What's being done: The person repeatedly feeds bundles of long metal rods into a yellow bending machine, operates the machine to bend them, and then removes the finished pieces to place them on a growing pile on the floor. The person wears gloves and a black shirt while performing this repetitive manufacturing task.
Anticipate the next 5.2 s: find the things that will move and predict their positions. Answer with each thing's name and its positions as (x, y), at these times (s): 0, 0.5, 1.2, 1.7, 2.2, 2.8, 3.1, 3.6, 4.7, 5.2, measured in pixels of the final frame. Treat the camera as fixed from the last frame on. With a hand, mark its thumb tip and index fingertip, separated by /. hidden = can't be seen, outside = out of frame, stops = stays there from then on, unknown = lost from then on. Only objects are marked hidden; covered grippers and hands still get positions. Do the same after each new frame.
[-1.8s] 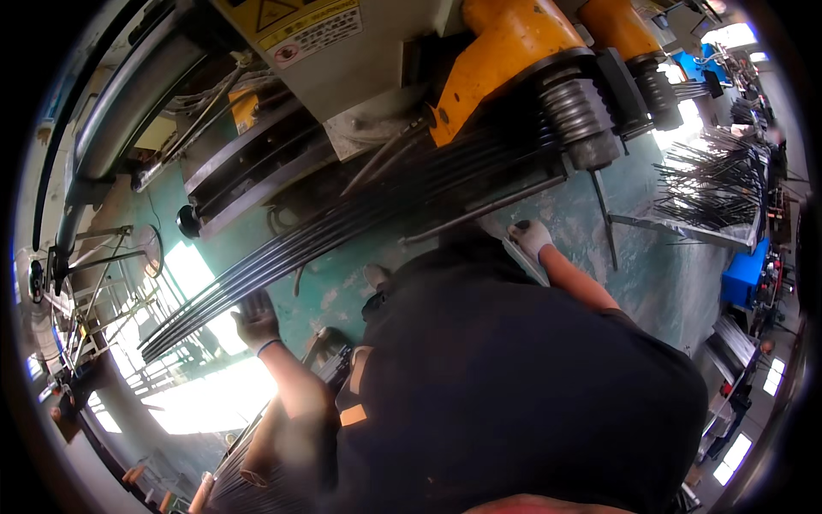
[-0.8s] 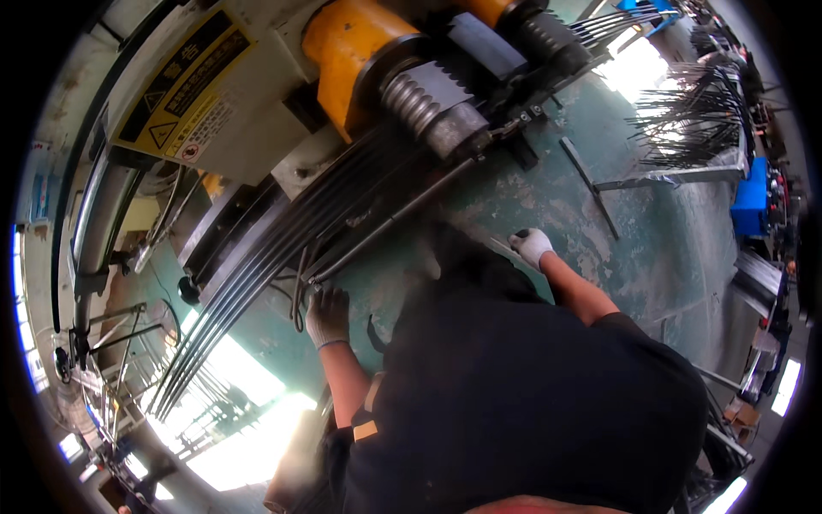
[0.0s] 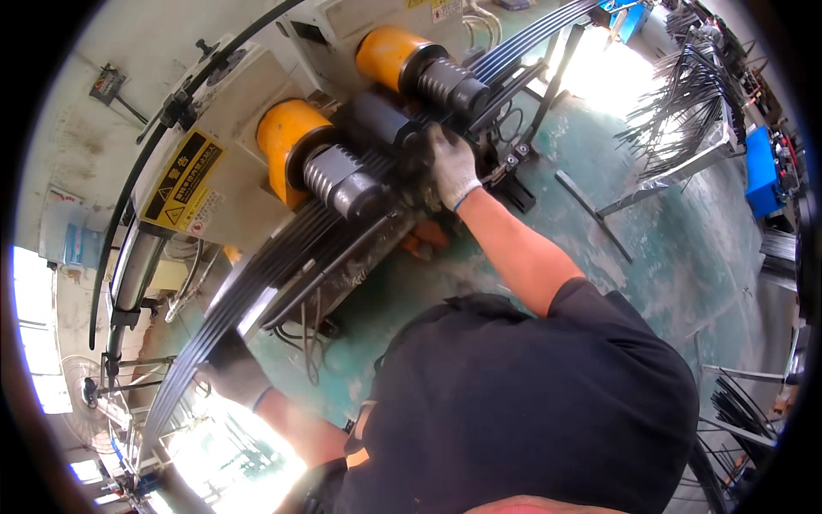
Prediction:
bundle of black metal rods: (379, 167) (386, 167) (389, 165) (387, 168) (388, 167) (384, 168) (389, 173) (389, 168) (487, 177) (699, 202)
left hand: (196, 365)/(206, 338) (82, 286)/(89, 265) (179, 29)/(167, 41) (176, 33)/(169, 44) (175, 37)/(166, 44) (146, 16)/(149, 34) (159, 68)/(164, 73) (140, 99)/(149, 93) (112, 324)/(97, 270) (533, 296)/(538, 287)
right hand: (423, 131)/(419, 134) (412, 115)/(408, 120) (410, 118)/(408, 116) (410, 121)/(405, 119) (411, 122)/(404, 121) (404, 119)/(405, 116) (414, 146)/(405, 135) (408, 136)/(406, 136) (475, 164)/(470, 158) (702, 168)/(702, 171)

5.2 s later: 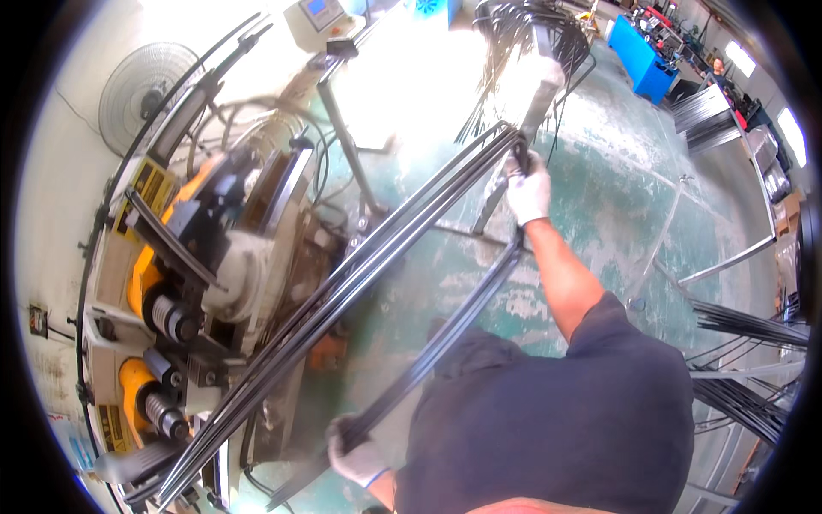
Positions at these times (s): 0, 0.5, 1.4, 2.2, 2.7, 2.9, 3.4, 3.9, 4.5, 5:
bundle of black metal rods: (519, 212) (559, 89) hidden hidden hidden hidden hidden hidden hidden hidden
bundle of black metal rods: hidden hidden hidden hidden hidden outside outside outside (336, 444) (274, 395)
left hand: (335, 436)/(339, 425) (444, 281)/(434, 275) outside outside outside outside outside outside outside outside
right hand: (509, 158)/(516, 157) (540, 63)/(543, 56) (373, 430)/(357, 421) outside outside outside outside (369, 503)/(363, 509) (297, 381)/(286, 379) (229, 344)/(230, 340)

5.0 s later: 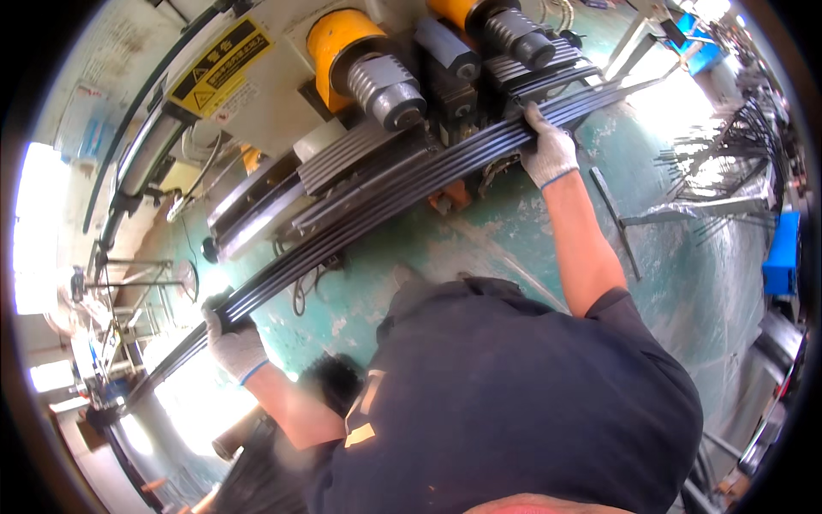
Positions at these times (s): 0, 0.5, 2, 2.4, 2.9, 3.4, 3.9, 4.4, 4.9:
bundle of black metal rods: (405, 186) (377, 151) (380, 181) (315, 191) (205, 258) (209, 235) (358, 151) stops
left hand: (204, 314)/(210, 300) (251, 215)/(265, 203) (255, 212)/(271, 197) (207, 264)/(219, 242) (159, 341)/(163, 329) (152, 344)/(155, 329) (225, 323)/(239, 312) (287, 257)/(297, 248) (267, 259)/(281, 250)
right hand: (528, 105)/(522, 103) (479, 74)/(471, 77) (491, 110)/(501, 87) (524, 156)/(535, 138) (516, 249)/(513, 244) (476, 236)/(475, 242) (472, 210)/(475, 218) (488, 193)/(490, 198) (498, 204)/(500, 209)

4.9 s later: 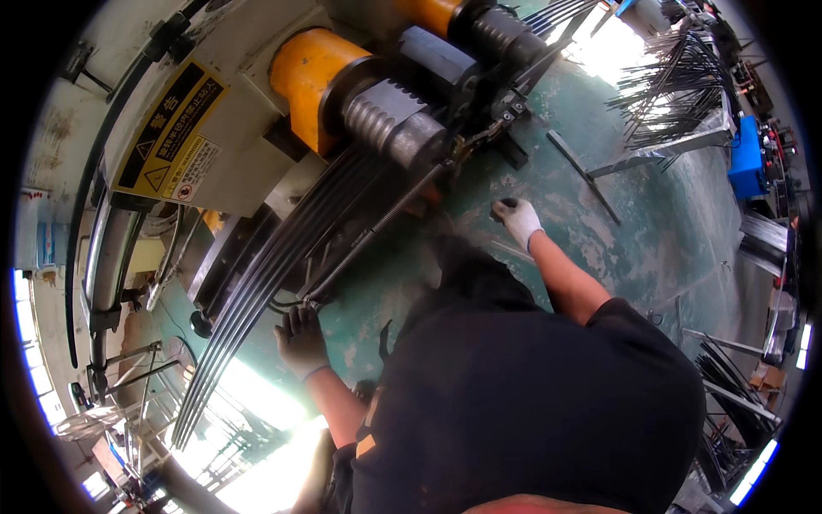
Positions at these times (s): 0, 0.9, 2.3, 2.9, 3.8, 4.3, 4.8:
bundle of black metal rods: (360, 173) (423, 110) (450, 112) (451, 112) (453, 113) (459, 109) (463, 106)
left hand: (275, 325)/(288, 312) (147, 369)/(151, 341) unknown
right hand: (495, 202)/(496, 206) (463, 62)/(455, 65) (453, 64)/(451, 57) (455, 62)/(449, 61) (451, 77)/(445, 77) (445, 79)/(440, 82) (450, 78)/(446, 75)

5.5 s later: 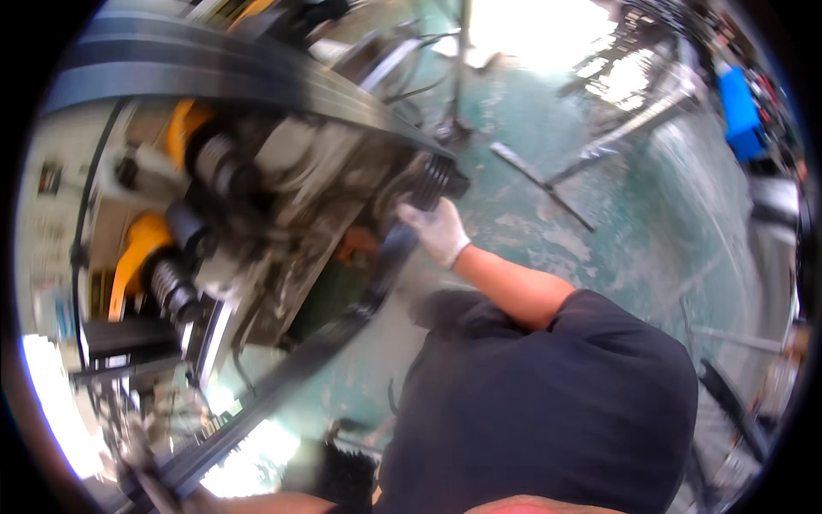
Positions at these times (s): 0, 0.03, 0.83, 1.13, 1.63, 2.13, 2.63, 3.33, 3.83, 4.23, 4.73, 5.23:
bundle of black metal rods: (401, 242) (451, 233) (692, 109) hidden hidden hidden hidden hidden hidden hidden hidden hidden
left hand: (164, 452)/(142, 435) (188, 441)/(167, 424) (536, 182)/(524, 172) (520, 227)/(511, 220) (415, 449)/(406, 448) outside outside outside outside outside outside outside
right hand: (411, 203)/(410, 202) (450, 191)/(448, 192) (667, 65)/(671, 65) (619, 109)/(621, 103) (469, 275)/(463, 261) (319, 486)/(299, 482) outside/(288, 512) outside outside outside (410, 421)/(398, 418) (358, 465)/(346, 455)

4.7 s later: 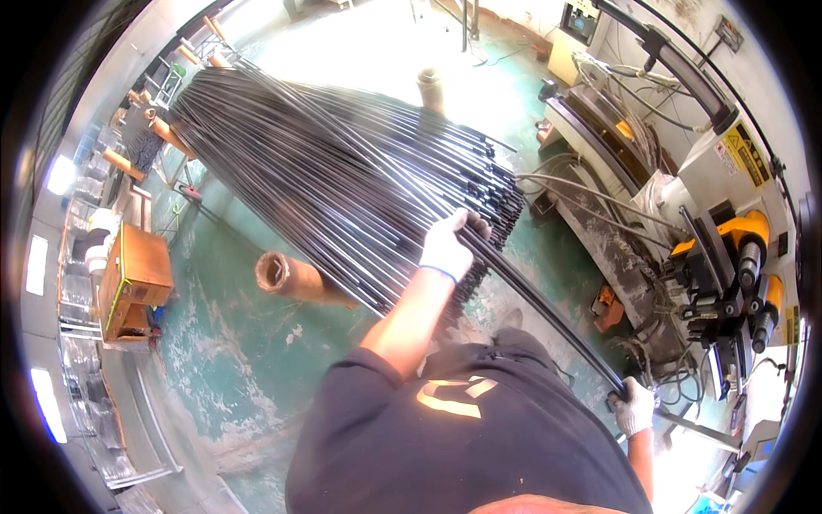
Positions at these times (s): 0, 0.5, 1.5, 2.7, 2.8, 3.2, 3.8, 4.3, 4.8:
bundle of black metal rods: (417, 193) (412, 202) (455, 212) (704, 295) (706, 285) (709, 258) (703, 248) (700, 249) (693, 228)
left hand: (458, 211)/(465, 212) (441, 212)/(443, 209) (473, 200)/(488, 204) (631, 132)/(638, 138) (623, 125)/(629, 136) (646, 137)/(650, 148) (635, 122)/(642, 131) (650, 136)/(656, 141) (670, 166)/(673, 173)
right hand: (611, 397)/(623, 390) (589, 331)/(602, 322) (676, 395)/(680, 389) (728, 385)/(726, 379) (734, 368)/(729, 359) (729, 320)/(731, 318) (735, 325)/(727, 319) (709, 348)/(711, 344) (679, 351)/(678, 348)

